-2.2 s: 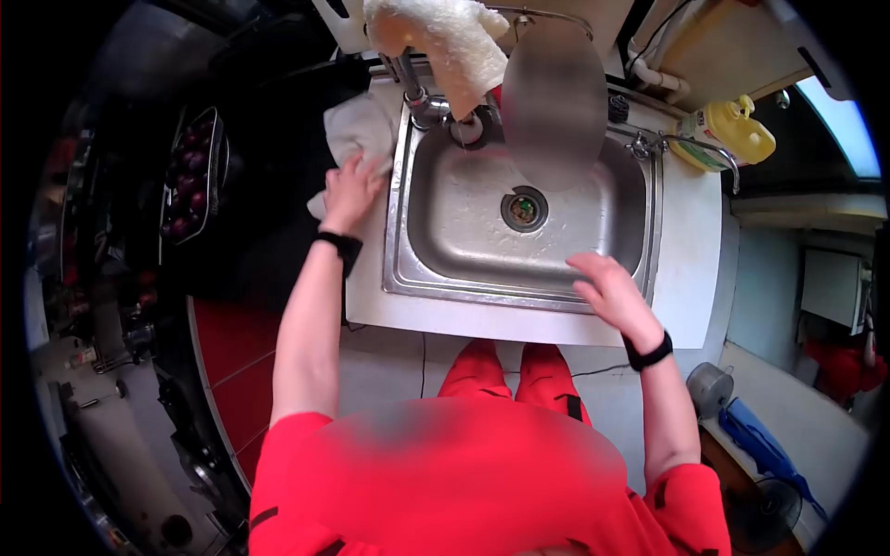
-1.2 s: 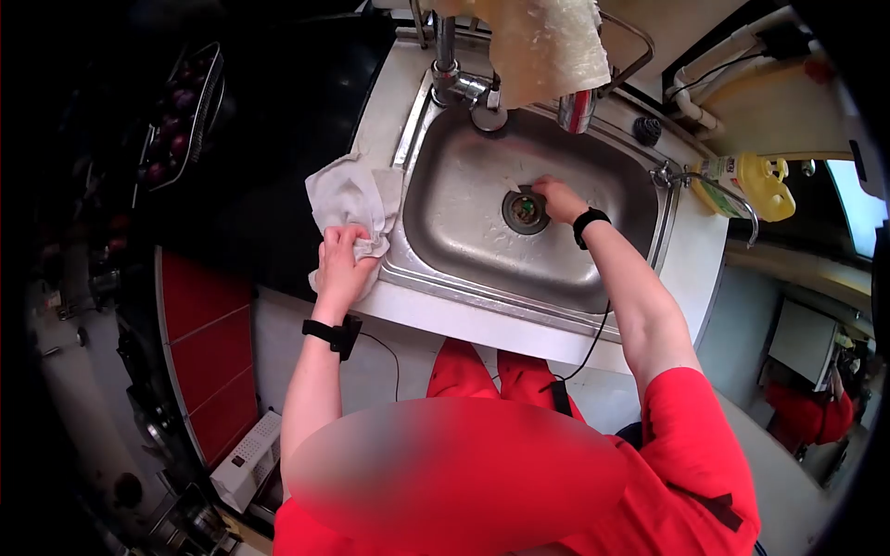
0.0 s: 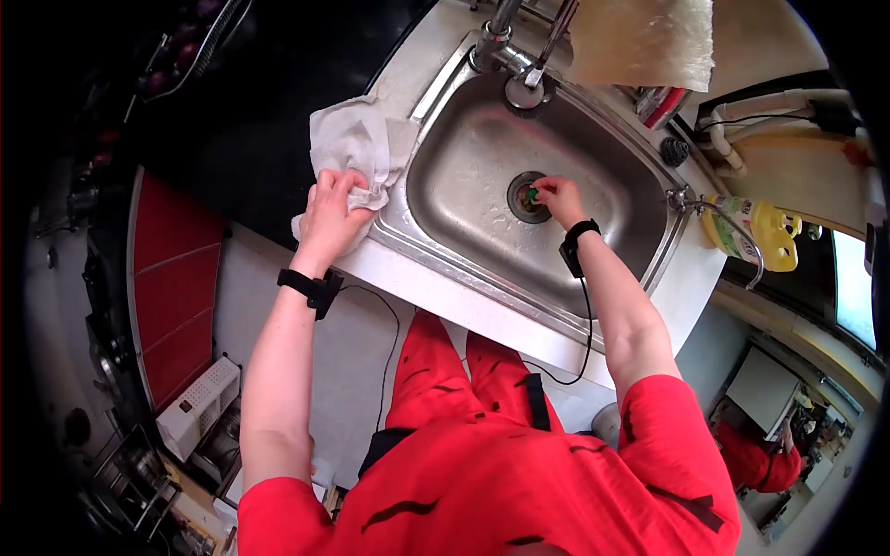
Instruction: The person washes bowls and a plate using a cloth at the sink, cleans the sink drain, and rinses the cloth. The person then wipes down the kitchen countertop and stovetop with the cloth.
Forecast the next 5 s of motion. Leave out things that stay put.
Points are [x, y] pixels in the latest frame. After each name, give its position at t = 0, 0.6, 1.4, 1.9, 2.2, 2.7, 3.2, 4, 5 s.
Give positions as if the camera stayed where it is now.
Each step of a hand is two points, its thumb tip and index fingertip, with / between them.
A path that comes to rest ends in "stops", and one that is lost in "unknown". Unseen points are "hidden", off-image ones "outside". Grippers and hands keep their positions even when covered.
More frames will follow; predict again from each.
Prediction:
white cleaning cloth: [356, 150] [357, 150] [359, 146] [355, 131] [355, 131] [355, 131] [364, 148] [362, 154] [326, 199]
metal sink strainer basket: [530, 197] [530, 197] [530, 197] [530, 197] [530, 197] [530, 197] [531, 197] [536, 197] [590, 256]
left hand: [366, 208]/[359, 184] [370, 204]/[361, 183] [367, 199]/[360, 177] [524, 74]/[526, 58] [543, 83]/[546, 86] [498, 87]/[503, 71] [360, 192]/[348, 195] [361, 189]/[348, 193] [284, 295]/[279, 277]
right hand: [539, 189]/[532, 182] [541, 173]/[538, 174] [555, 190]/[549, 179] [581, 178]/[582, 168] [593, 166]/[586, 160] [571, 205]/[564, 189] [531, 219]/[529, 218] [534, 209]/[532, 211] [594, 281]/[594, 280]

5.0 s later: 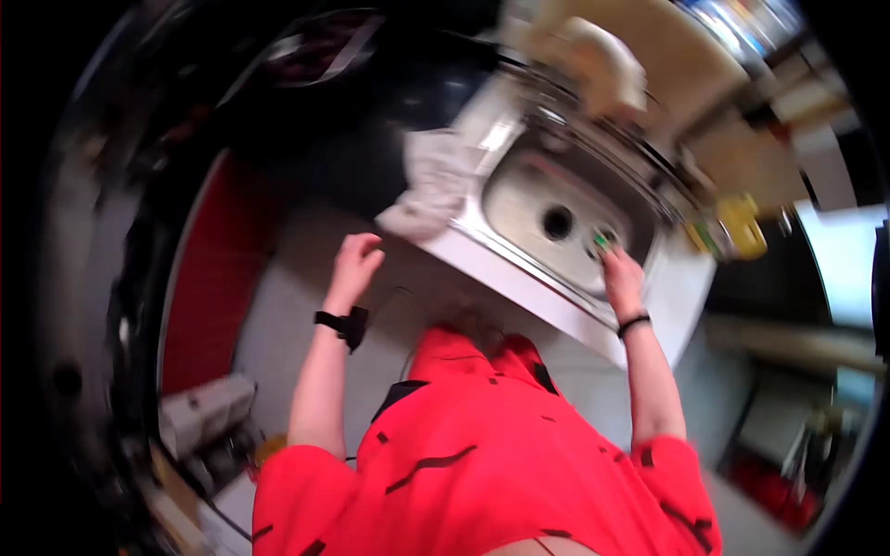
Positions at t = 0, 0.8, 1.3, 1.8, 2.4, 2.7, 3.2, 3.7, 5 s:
metal sink strainer basket: [602, 242] [582, 265] hidden hidden [360, 279] [171, 385] [142, 430] [180, 409] [160, 421]
left hand: [379, 250]/[377, 237] [361, 454]/[365, 454] outside unknown
right hand: [607, 256]/[607, 257] [587, 274]/[587, 272] [589, 272]/[589, 271] [597, 272]/[595, 270] [371, 296]/[363, 290] [178, 394]/[174, 394] [140, 432]/[140, 430] [170, 407]/[172, 408] [154, 416]/[154, 419]

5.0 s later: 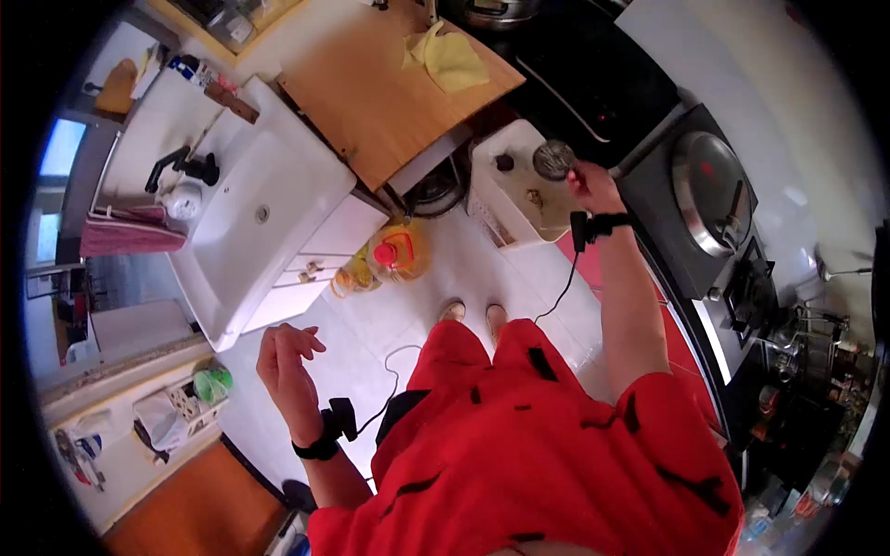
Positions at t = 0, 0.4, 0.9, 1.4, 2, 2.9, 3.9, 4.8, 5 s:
metal sink strainer basket: [553, 160] [571, 187] [623, 215] [556, 212] [573, 193] outside outside outside outside
left hand: [287, 329]/[301, 347] [297, 271]/[302, 295] [391, 312]/[389, 330] [330, 236]/[329, 253] [354, 199]/[348, 223] [573, 552]/[561, 546] outside outside outside/[622, 550]
right hand: [571, 155]/[568, 161] [597, 189]/[590, 189] [652, 226]/[640, 219] [574, 205]/[571, 202] [578, 211]/[578, 206] outside outside outside outside

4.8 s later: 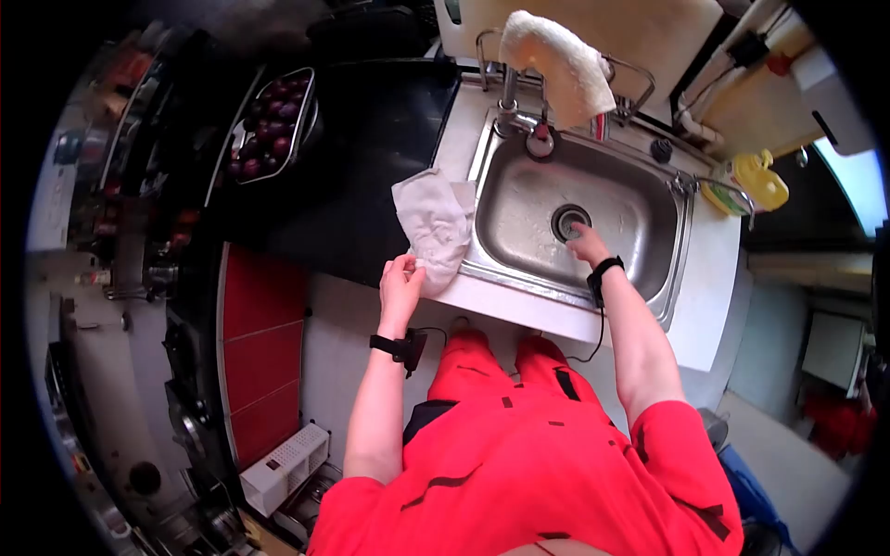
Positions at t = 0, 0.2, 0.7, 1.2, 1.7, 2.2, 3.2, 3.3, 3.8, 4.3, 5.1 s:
white cleaning cloth: [435, 227] [435, 224] [448, 213] [535, 188] [563, 223] [594, 203] [563, 199] [575, 212] [573, 228] [594, 215] [588, 238]
left hand: [422, 266]/[413, 255] [431, 250]/[403, 237] [436, 231]/[429, 212] [522, 169]/[524, 151] [571, 177]/[567, 186] [589, 213]/[583, 178] [568, 150]/[571, 160] [583, 184]/[580, 174] [577, 176]/[576, 185] [613, 214]/[606, 199] [542, 144]/[539, 144]
right hand: [567, 237]/[571, 217] [572, 224]/[572, 214] [529, 150]/[520, 128] [563, 174]/[542, 174] [572, 209]/[556, 200] [635, 200]/[598, 188] [593, 203]/[578, 202] [608, 195]/[584, 193] [591, 203]/[579, 194] [605, 202]/[583, 193] [616, 206]/[587, 203]

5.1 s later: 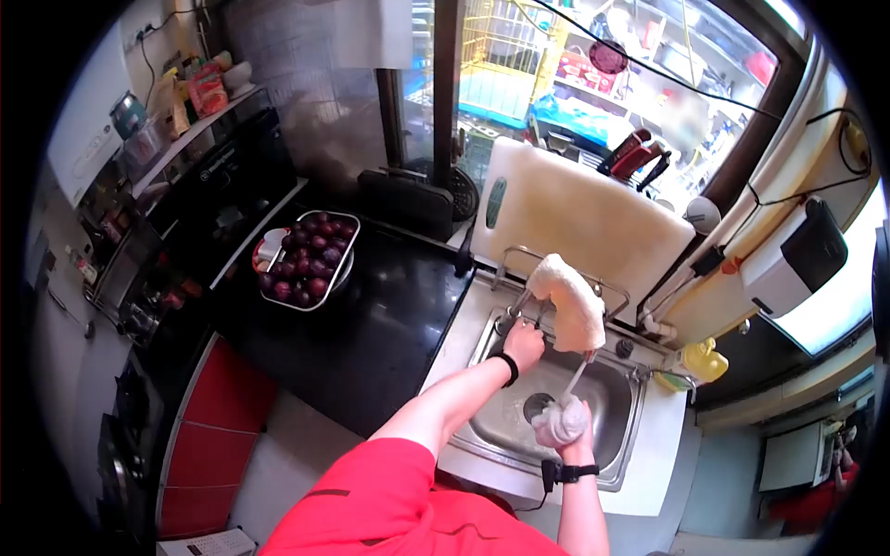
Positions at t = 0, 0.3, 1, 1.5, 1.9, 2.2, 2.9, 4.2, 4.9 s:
white cleaning cloth: [560, 423] [569, 408] [566, 396] [578, 409] [548, 429] [522, 445] [447, 484] [231, 535] [369, 430]
left hand: [535, 346]/[532, 345] [558, 388]/[556, 363] [572, 397]/[569, 376] [577, 393]/[570, 394] [565, 394]/[571, 403] [555, 404]/[557, 415] [495, 524]/[504, 507] [239, 538]/[229, 539] [306, 446]/[282, 412]
right hand: [586, 399]/[565, 396] [590, 390]/[575, 384] [579, 391]/[544, 381] [586, 394]/[578, 397] [567, 400]/[572, 411] [549, 409]/[556, 415] [500, 466]/[470, 445] [256, 547]/[253, 535] [445, 343]/[447, 325]

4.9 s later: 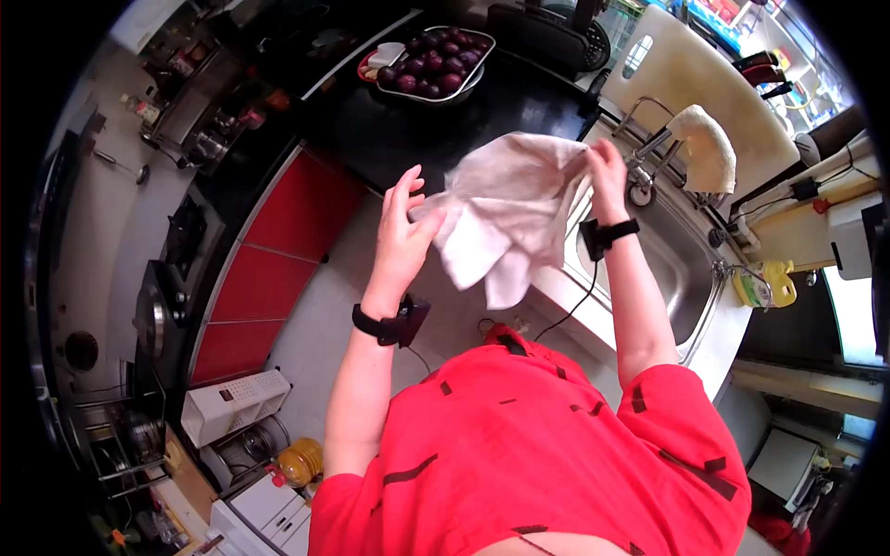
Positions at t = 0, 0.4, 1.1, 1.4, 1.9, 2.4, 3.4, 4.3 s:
white cleaning cloth: [503, 211] [518, 193] [521, 137] [463, 181] [512, 207] [359, 122] [342, 105] [235, 183]
left hand: [441, 208]/[420, 166] [359, 261]/[352, 242] [276, 403]/[269, 396] [260, 345]/[259, 338] [222, 323]/[225, 318] [206, 331]/[207, 328] [185, 291]/[189, 294] [195, 396]/[199, 396]
right hand: [589, 149]/[590, 136] [510, 217]/[522, 182] [501, 142]/[504, 124] [458, 210]/[452, 181] [497, 221]/[512, 199] [342, 129]/[349, 111] [333, 112]/[336, 95] [223, 203]/[219, 191]

